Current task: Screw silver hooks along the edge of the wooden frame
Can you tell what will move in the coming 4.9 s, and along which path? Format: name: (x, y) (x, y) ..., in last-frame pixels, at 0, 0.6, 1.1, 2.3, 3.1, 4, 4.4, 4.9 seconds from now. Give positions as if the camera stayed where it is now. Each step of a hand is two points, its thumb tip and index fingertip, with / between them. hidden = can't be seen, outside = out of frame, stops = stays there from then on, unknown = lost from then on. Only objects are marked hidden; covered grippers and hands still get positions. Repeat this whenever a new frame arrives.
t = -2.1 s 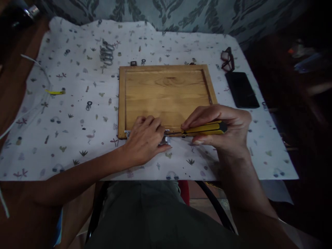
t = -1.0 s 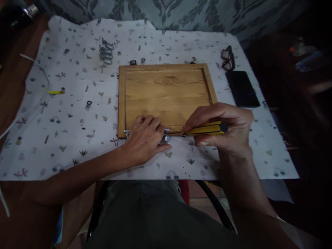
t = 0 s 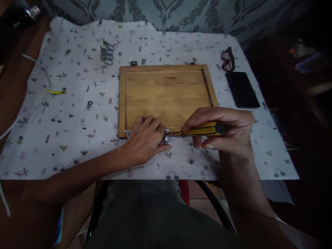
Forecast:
yellow and black screwdriver: (197, 131) (194, 133) (195, 134) (198, 124) (195, 131) (192, 131) (194, 131) (192, 134)
right hand: (197, 147)/(193, 124) (188, 148)/(190, 129) (192, 148)/(185, 128) (194, 127)/(193, 115) (189, 139)/(185, 123) (178, 140)/(185, 128) (191, 146)/(194, 120) (187, 145)/(189, 126)

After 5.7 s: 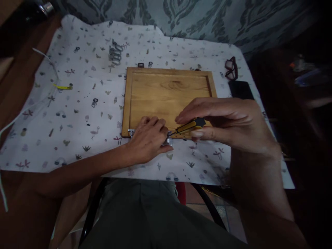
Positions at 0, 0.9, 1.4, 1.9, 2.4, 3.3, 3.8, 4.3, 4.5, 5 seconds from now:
yellow and black screwdriver: (188, 127) (198, 135) (197, 136) (211, 126) (197, 128) (196, 134) (200, 137) (208, 128) (203, 129) (200, 134)
right hand: (187, 138)/(179, 122) (202, 148)/(197, 126) (192, 147)/(196, 127) (214, 123)/(215, 111) (195, 130)/(197, 120) (184, 143)/(193, 131) (202, 146)/(200, 128) (217, 126)/(218, 113) (208, 127)/(209, 116) (203, 140)/(202, 122)

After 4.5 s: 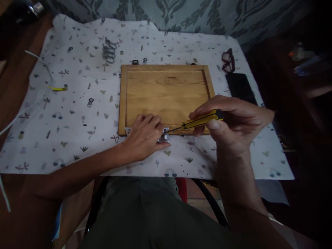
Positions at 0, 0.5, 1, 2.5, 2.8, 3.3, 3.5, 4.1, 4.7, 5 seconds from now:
yellow and black screwdriver: (196, 122) (192, 128) (190, 130) (191, 132) (212, 119) (201, 120) (197, 120) (192, 123) (189, 123) (189, 123)
right hand: (201, 121)/(200, 109) (195, 134)/(192, 116) (190, 136)/(187, 122) (185, 143)/(186, 122) (226, 109)/(216, 105) (208, 114)/(205, 107) (204, 116)/(201, 109) (191, 122)/(189, 115) (202, 122)/(190, 106) (195, 125)/(192, 111)

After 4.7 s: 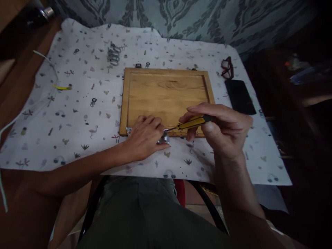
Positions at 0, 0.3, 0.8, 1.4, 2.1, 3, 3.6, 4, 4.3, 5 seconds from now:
yellow and black screwdriver: (189, 124) (189, 124) (189, 123) (190, 124) (190, 124) (200, 120) (191, 122) (191, 122) (192, 123) (198, 122)
right hand: (202, 123)/(191, 107) (195, 125)/(192, 113) (183, 126)/(193, 115) (185, 127)/(184, 117) (179, 129)/(186, 121) (200, 117)/(195, 113) (186, 121)/(186, 117) (188, 121)/(184, 119) (187, 122)/(184, 119) (201, 118)/(192, 114)

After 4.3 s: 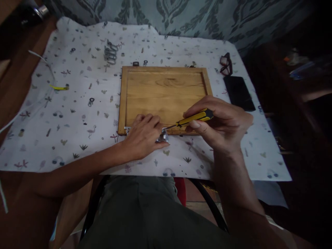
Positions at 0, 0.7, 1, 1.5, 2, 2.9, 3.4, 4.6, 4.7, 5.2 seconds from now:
yellow and black screwdriver: (189, 120) (196, 119) (193, 119) (188, 121) (192, 119) (191, 118) (202, 117) (189, 120) stops
right hand: (184, 120)/(182, 117) (199, 115)/(190, 111) (194, 115)/(188, 112) (182, 122)/(183, 117) (185, 126)/(183, 104) (182, 118)/(180, 118) (202, 115)/(193, 111) (182, 122)/(177, 119) (183, 123)/(178, 119) (175, 132)/(178, 125)

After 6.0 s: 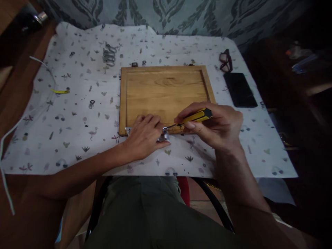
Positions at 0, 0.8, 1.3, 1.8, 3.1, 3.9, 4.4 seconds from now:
yellow and black screwdriver: (189, 119) (200, 118) (193, 121) (189, 125) (209, 115) (190, 121) (189, 123)
right hand: (178, 122)/(175, 119) (194, 114)/(189, 113) (184, 120)/(181, 119) (176, 130)/(177, 125) (207, 109)/(201, 108) (181, 121)/(179, 120) (180, 128)/(177, 124)

